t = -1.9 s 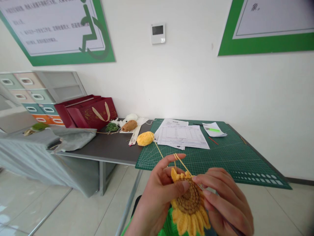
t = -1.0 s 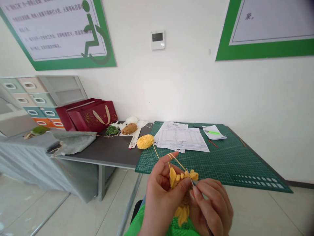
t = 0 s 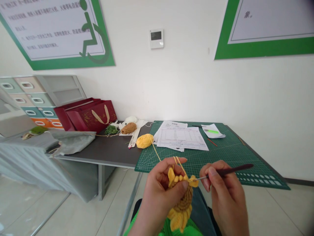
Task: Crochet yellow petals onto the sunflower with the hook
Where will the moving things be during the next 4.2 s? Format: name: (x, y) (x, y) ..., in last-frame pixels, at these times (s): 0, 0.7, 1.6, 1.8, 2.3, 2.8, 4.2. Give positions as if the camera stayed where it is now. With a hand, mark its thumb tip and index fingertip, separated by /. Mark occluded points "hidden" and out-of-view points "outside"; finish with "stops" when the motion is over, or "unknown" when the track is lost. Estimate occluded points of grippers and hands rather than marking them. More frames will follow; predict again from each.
crocheted sunflower: (183, 201) (187, 203) (187, 201) (187, 202) (187, 209) (187, 204) (192, 206)
dark-handled crochet hook: (226, 172) (225, 187) (216, 182) (218, 183) (218, 173) (211, 174) (234, 174)
left hand: (191, 181)/(185, 161) (192, 182)/(183, 155) (192, 182)/(182, 150) (196, 181)/(174, 145) (202, 196)/(181, 148) (195, 185)/(180, 149) (192, 188)/(182, 153)
right hand: (210, 170)/(209, 180) (207, 184)/(205, 184) (202, 180)/(202, 179) (202, 181)/(202, 183) (215, 175)/(209, 179) (200, 171)/(199, 178) (217, 178)/(214, 179)

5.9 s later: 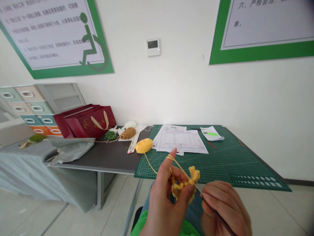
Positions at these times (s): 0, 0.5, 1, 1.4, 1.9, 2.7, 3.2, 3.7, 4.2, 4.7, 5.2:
crocheted sunflower: (184, 186) (194, 192) (186, 127) (185, 103) (181, 103) (183, 105) (179, 106) (179, 107) (179, 106) (178, 106) (180, 104)
dark-handled crochet hook: (215, 211) (221, 172) (199, 115) (197, 91) (193, 92) (195, 106) (194, 90) (196, 91) (195, 92) (201, 96) (202, 98)
left hand: (191, 182)/(174, 152) (191, 180)/(178, 152) (191, 120)/(180, 106) (188, 96)/(180, 84) (182, 94)/(177, 84) (186, 94)/(181, 87) (181, 95)/(181, 86) (183, 95)/(175, 81) (185, 94)/(172, 81) (183, 92)/(166, 82) (185, 91)/(167, 80)
right hand: (204, 199)/(202, 201) (204, 171)/(204, 178) (194, 114)/(192, 117) (193, 88)/(191, 93) (186, 90)/(186, 95) (187, 102)/(186, 99) (190, 92)/(187, 95) (191, 93)/(189, 95) (191, 94)/(187, 97) (189, 94)/(188, 97) (193, 93)/(191, 99)

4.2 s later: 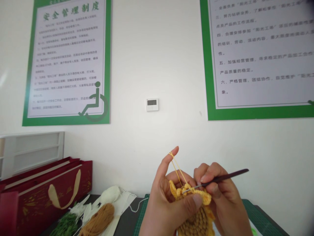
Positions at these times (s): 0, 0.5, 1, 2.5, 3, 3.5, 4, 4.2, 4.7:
crocheted sunflower: (195, 219) (194, 216) (198, 211) (199, 224) (201, 231) (196, 210) (199, 205) (202, 217) (215, 233)
dark-handled crochet hook: (218, 179) (239, 199) (242, 203) (217, 176) (223, 175) (210, 170) (221, 168) (210, 171) (212, 178)
left hand: (207, 194)/(176, 149) (200, 185)/(168, 150) (203, 183)/(170, 149) (213, 196)/(161, 146) (217, 210)/(169, 146) (206, 183)/(173, 147) (191, 172)/(176, 149) (183, 170)/(180, 154) (202, 216)/(191, 160)
right hand: (212, 183)/(206, 185) (210, 186)/(209, 193) (215, 183)/(215, 195) (218, 177)/(210, 184) (225, 173)/(217, 183) (208, 165)/(206, 182) (203, 170)/(200, 175) (198, 175)/(196, 181) (209, 189)/(203, 191)

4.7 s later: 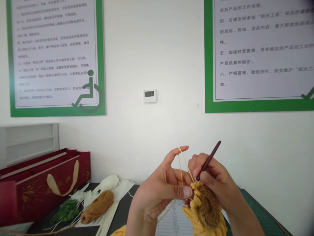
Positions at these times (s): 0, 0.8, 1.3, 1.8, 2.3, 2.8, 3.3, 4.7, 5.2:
crocheted sunflower: (206, 210) (202, 205) (198, 202) (192, 190) (187, 209) (186, 212) (185, 213) (183, 213) (188, 219)
dark-handled crochet hook: (206, 164) (204, 162) (202, 162) (197, 156) (197, 183) (193, 186) (191, 187) (194, 190) (190, 190)
left hand: (195, 197)/(187, 149) (176, 168)/(176, 150) (189, 179)/(175, 144) (183, 167)/(175, 148) (177, 179)/(181, 179) (178, 191)/(177, 181) (183, 196)/(177, 182) (180, 193)/(167, 177) (164, 179)/(163, 172)
right hand: (203, 174)/(197, 176) (199, 172)/(194, 175) (194, 172)/(191, 175) (187, 164)/(187, 166) (189, 185)/(188, 188) (184, 188)/(185, 191) (182, 191)/(182, 192) (187, 189)/(188, 193) (186, 188)/(186, 197)

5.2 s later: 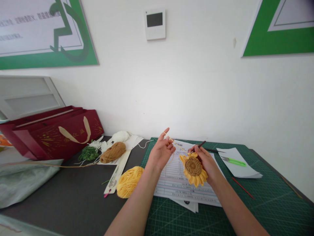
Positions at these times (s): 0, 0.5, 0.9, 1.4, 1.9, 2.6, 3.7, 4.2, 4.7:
crocheted sunflower: (194, 168) (206, 166) (205, 175) (223, 171) (200, 171) (191, 159) (193, 158) (192, 159) (204, 159)
dark-handled crochet hook: (198, 147) (201, 147) (195, 148) (203, 148) (202, 145) (205, 155) (210, 151) (207, 151) (206, 149)
left hand: (171, 136)/(169, 130) (172, 139)/(174, 136) (174, 137)/(177, 137) (200, 155)/(193, 137) (199, 157)/(186, 138) (190, 153)/(172, 133) (187, 150)/(169, 133) (194, 153)/(171, 132) (203, 165)/(185, 132)
right hand: (195, 145)/(192, 152) (202, 143)/(199, 151) (196, 149)/(195, 155) (207, 141)/(206, 152) (199, 147)/(198, 151) (191, 151)/(193, 154) (198, 147)/(196, 151) (196, 148)/(195, 148) (200, 146)/(192, 151)

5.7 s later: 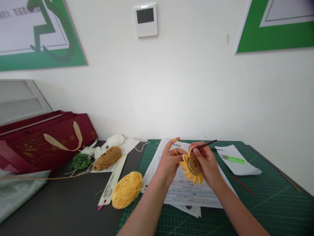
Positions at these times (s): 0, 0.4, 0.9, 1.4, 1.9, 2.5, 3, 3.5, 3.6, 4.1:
crocheted sunflower: (192, 167) (194, 167) (191, 164) (185, 165) (187, 162) (184, 161) (183, 159) (178, 156) (179, 156) (177, 152)
dark-handled crochet hook: (203, 146) (204, 146) (207, 146) (197, 145) (187, 140) (180, 138) (178, 137) (173, 136) (173, 137) (166, 136)
left hand: (191, 158)/(179, 138) (190, 159)/(180, 139) (185, 146)/(179, 137) (187, 151)/(175, 135) (186, 150)/(174, 135) (182, 149)/(169, 138) (181, 149)/(169, 138) (172, 144)/(165, 139) (167, 142)/(166, 140) (161, 142)/(160, 139)
right hand: (194, 149)/(194, 149) (195, 148)/(195, 149) (193, 148)/(195, 149) (189, 151)/(187, 152) (192, 147)/(187, 150) (189, 148)/(188, 152) (188, 149)/(185, 150) (185, 150)/(184, 150) (186, 150)/(185, 148) (184, 150)/(181, 151)

